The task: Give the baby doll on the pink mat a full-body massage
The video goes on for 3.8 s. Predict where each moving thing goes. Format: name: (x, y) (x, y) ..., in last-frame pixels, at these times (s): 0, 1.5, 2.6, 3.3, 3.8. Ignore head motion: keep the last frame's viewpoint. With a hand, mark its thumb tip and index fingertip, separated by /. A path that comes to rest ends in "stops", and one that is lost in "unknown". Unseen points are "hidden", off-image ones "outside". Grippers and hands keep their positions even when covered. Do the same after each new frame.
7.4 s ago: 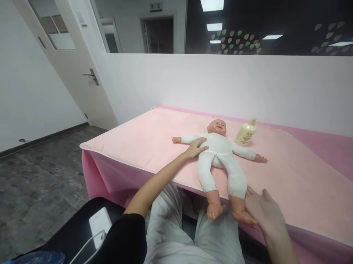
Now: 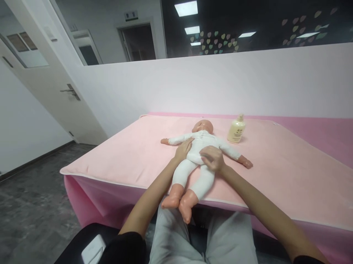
left hand: (191, 144)/(195, 140) (197, 152)/(201, 149) (195, 136)/(197, 137) (200, 146)/(202, 145) (199, 146)/(202, 145)
right hand: (203, 155)/(201, 154) (202, 161)/(205, 156) (208, 149)/(205, 148) (209, 145)/(206, 148) (208, 146)/(205, 143)

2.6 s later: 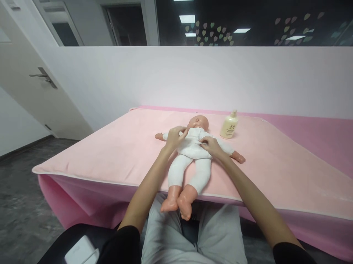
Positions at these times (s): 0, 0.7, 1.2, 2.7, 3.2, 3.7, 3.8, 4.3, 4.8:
left hand: (188, 131)/(191, 132) (193, 142)/(195, 141) (193, 142)/(195, 141) (190, 135)/(194, 133) (185, 135)/(188, 133) stops
right hand: (202, 145)/(198, 144) (202, 140)/(200, 144) (201, 142)/(199, 138) (202, 135)/(202, 134) (206, 135)/(203, 134) stops

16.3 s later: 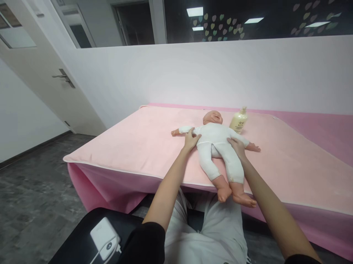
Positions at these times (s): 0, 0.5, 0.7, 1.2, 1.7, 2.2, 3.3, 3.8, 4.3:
left hand: (201, 135)/(195, 127) (195, 136)/(197, 132) (196, 136)/(199, 134) (200, 133)/(197, 125) (199, 133)/(193, 122) unknown
right hand: (227, 139)/(226, 138) (231, 139)/(235, 132) (231, 140)/(229, 138) stops

